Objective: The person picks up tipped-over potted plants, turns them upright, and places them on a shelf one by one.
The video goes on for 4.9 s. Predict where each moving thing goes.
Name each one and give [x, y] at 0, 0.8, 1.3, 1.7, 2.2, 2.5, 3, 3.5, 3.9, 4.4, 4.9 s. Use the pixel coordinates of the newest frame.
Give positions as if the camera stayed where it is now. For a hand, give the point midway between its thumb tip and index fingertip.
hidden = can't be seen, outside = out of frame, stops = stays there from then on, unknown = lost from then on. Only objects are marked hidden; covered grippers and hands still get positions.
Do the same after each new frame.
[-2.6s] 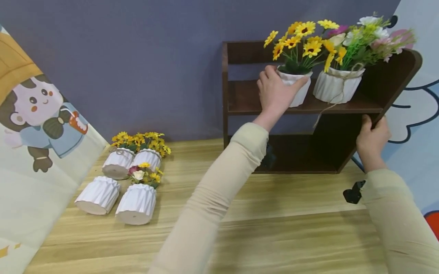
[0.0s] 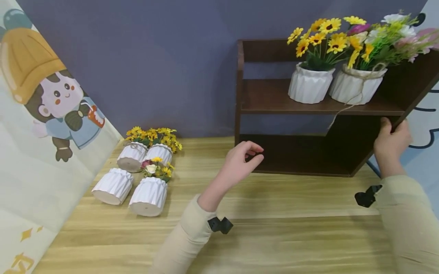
white pot with yellow daisies and roses: [150, 190] [150, 190] [150, 190] [150, 190] [150, 190] [150, 190] [150, 188] [150, 188] [150, 188] [154, 185] [167, 178]
left hand: [266, 154] [230, 167] [211, 165] [188, 163] [161, 171] [159, 179] [160, 181] [160, 182] [159, 184] [161, 183] [172, 176]

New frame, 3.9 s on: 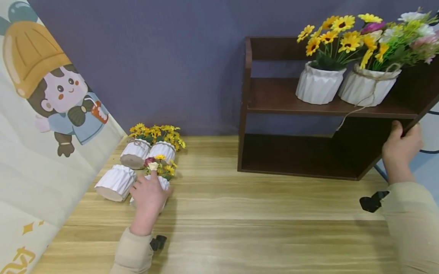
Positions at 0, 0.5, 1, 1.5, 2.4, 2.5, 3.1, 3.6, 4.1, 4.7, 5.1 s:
white pot with yellow daisies and roses: [152, 186] [157, 183] [170, 177] [185, 175] [184, 169] [184, 168] [183, 168] [183, 168] [183, 167] stops
left hand: [162, 182] [164, 182] [175, 175] [186, 174] [184, 172] [184, 172] [185, 172] [188, 164] [182, 166] [186, 165] [188, 166]

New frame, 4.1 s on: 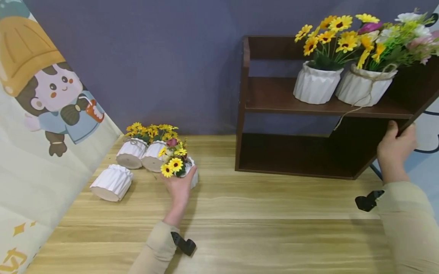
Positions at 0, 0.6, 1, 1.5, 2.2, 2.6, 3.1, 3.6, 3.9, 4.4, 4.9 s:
white pot with yellow daisies and roses: [180, 167] [180, 164] [181, 164] [186, 165] [214, 155] [229, 144] [251, 134] [272, 122] [280, 105] [288, 83] [285, 74]
left hand: [179, 166] [183, 165] [185, 166] [191, 167] [215, 153] [231, 145] [254, 131] [276, 120] [283, 102] [294, 76] [289, 63]

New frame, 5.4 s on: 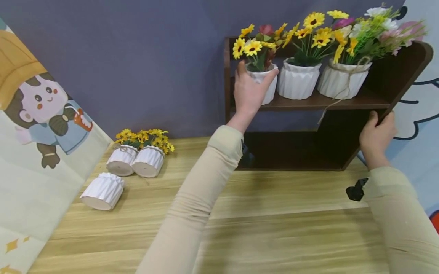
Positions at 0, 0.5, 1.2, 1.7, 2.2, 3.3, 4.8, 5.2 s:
left hand: [263, 61] [258, 58] [254, 81] [253, 92] [231, 113] [184, 140] [127, 167] [118, 170]

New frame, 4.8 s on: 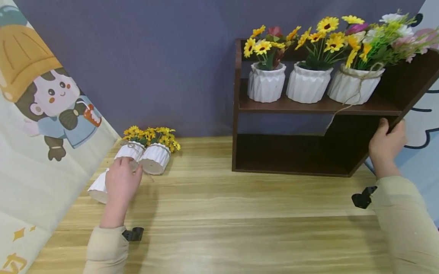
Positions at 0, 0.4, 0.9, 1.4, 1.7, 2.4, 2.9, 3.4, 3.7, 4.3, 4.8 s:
white pot with red succulent: [104, 186] [104, 186] [107, 186] [105, 186] [106, 185] [117, 188] [131, 185] [140, 183] [141, 184] [142, 184] [150, 184]
left hand: [135, 163] [126, 166] [118, 174] [114, 176] [117, 178] [121, 177] [127, 174] [134, 178] [134, 178] [136, 176] [145, 174]

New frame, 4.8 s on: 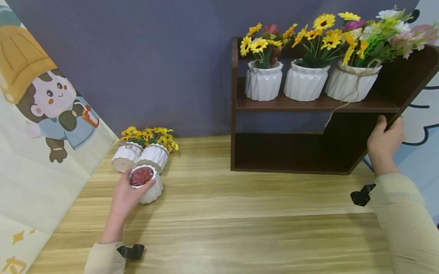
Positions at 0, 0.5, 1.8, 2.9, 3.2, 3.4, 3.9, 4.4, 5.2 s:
white pot with red succulent: [146, 184] [165, 183] [221, 181] [255, 173] [261, 169] [261, 166] [263, 161] [266, 158] [283, 154]
left hand: [143, 175] [165, 174] [223, 172] [257, 166] [263, 161] [264, 159] [265, 154] [270, 150] [286, 145]

